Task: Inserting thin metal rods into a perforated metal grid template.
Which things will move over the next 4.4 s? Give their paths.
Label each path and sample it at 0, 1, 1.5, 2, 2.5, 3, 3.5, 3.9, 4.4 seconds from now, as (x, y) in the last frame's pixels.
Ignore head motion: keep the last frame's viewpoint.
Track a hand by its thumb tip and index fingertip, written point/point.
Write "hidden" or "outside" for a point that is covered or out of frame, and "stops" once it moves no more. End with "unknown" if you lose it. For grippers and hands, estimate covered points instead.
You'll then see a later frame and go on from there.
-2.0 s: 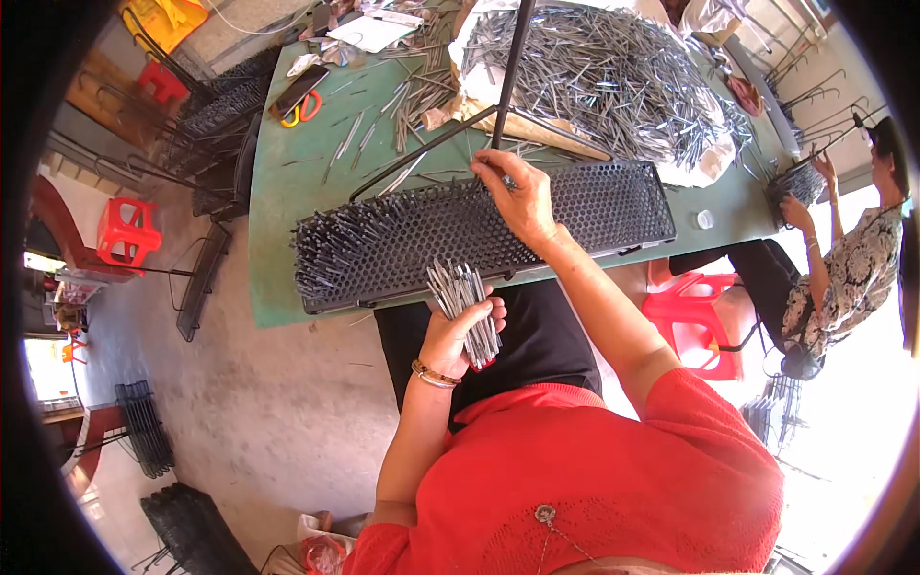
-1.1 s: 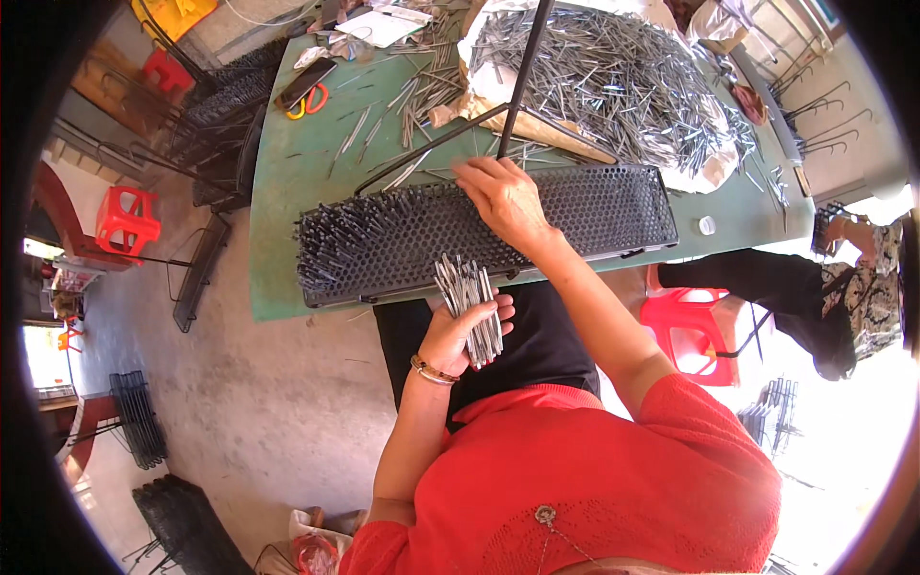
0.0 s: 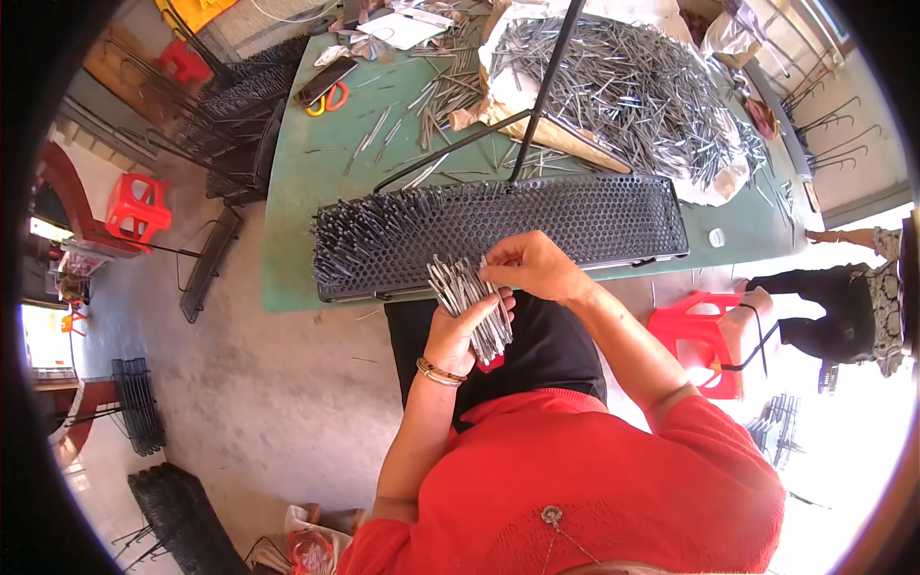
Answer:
thin metal rod: hidden hidden hidden hidden (488, 291) (455, 182) hidden hidden hidden
right hand: (486, 274)/(490, 274) (474, 166)/(481, 156) (460, 183)/(461, 167) (456, 191)/(451, 176) (475, 255)/(474, 255) (454, 171)/(455, 159) (460, 169)/(457, 160) (455, 177)/(452, 169) (455, 197)/(449, 179)

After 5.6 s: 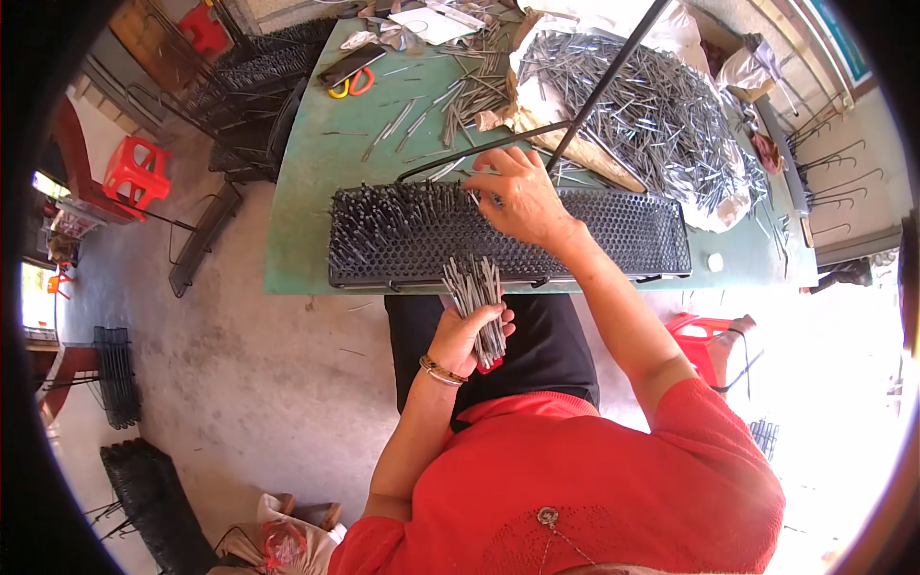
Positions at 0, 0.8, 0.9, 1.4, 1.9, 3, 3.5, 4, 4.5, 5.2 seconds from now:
thin metal rod: hidden hidden hidden hidden hidden hidden (485, 275) (469, 195) (463, 189) hidden
right hand: (482, 196)/(481, 190) (479, 191)/(483, 181) (475, 190)/(478, 182) (476, 192)/(480, 185) (476, 198)/(478, 190) (492, 196)/(492, 186) (480, 259)/(479, 254) (480, 176)/(474, 169) (470, 174)/(467, 160) (461, 202)/(451, 183)

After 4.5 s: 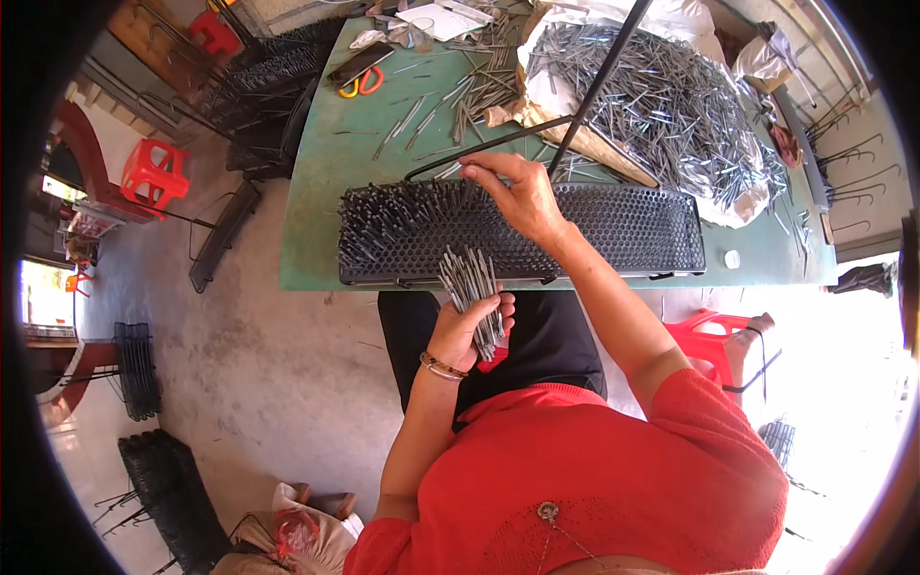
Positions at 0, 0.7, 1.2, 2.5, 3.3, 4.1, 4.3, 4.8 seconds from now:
right hand: (473, 172)/(471, 158) (466, 200)/(456, 181) (476, 221)/(475, 207) (459, 196)/(458, 181) (451, 203)/(443, 183) (472, 203)/(470, 194) (466, 211)/(471, 205) (472, 190)/(477, 185)

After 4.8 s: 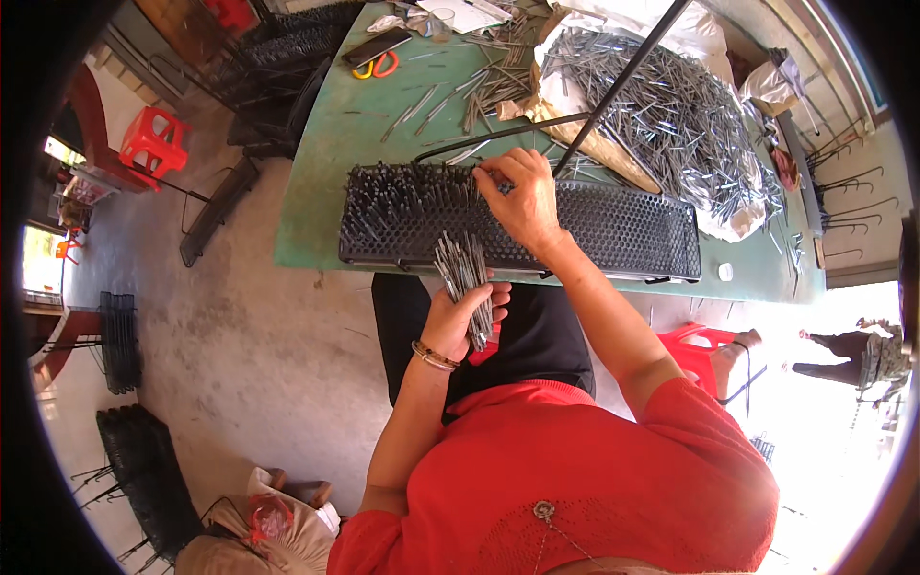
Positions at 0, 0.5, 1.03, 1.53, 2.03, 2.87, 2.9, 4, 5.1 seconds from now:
thin metal rod: hidden hidden (476, 241) (457, 170) (451, 174) hidden hidden hidden hidden
right hand: (482, 177)/(487, 173) (480, 192)/(487, 188) (473, 234)/(483, 243) (458, 167)/(466, 152) (456, 178)/(464, 162) (455, 190)/(455, 164) (455, 191)/(453, 163) (452, 197)/(447, 181) (462, 199)/(467, 190)

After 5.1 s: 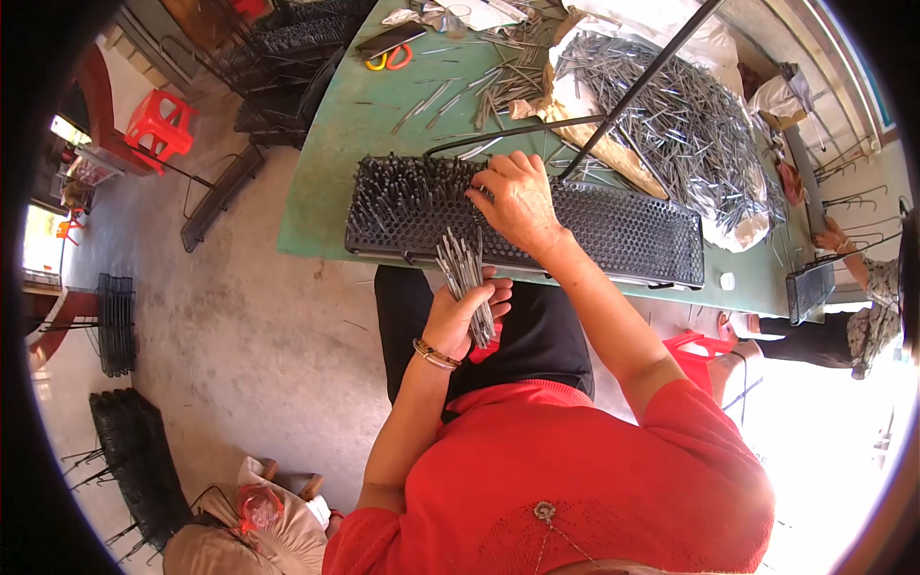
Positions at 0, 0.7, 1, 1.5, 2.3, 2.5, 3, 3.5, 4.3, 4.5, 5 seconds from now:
bundle of thin metal rods: (466, 286) (466, 287) (464, 286) (481, 285) (485, 285) stops
thin metal rod: hidden (482, 254) (479, 256) (508, 260) (524, 172) hidden hidden hidden hidden hidden hidden
thin metal rod: hidden hidden hidden hidden hidden hidden hidden hidden (523, 235) (527, 182) (507, 169)
left hand: (488, 287)/(494, 273) (485, 283)/(492, 272) (482, 281)/(490, 267) (500, 284)/(508, 269) (505, 284)/(512, 272) (507, 284)/(513, 272) (506, 285)/(512, 273) (507, 284)/(513, 273) (505, 279)/(512, 268) (509, 284)/(516, 272) (509, 287)/(513, 273)
right hand: (474, 194)/(480, 185) (485, 193)/(489, 187) (481, 222)/(487, 220) (507, 237)/(510, 242) (534, 168)/(537, 159) (531, 171)/(534, 162) (532, 172)/(536, 166) (527, 180)/(528, 164) (522, 212)/(521, 218) (539, 165)/(538, 164) (512, 172)/(518, 160)

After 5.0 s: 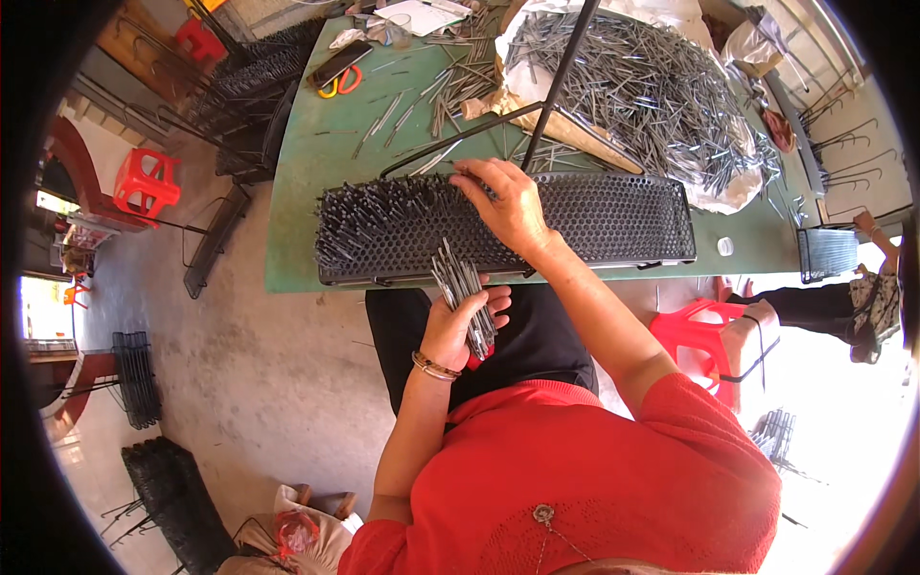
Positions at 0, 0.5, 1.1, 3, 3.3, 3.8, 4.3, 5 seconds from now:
right hand: (462, 180)/(466, 167) (457, 188)/(458, 170) (462, 258)/(465, 254) (465, 191)/(464, 179) (474, 180)/(473, 172) (463, 195)/(460, 182) (475, 197)/(460, 175) (489, 202)/(463, 183)

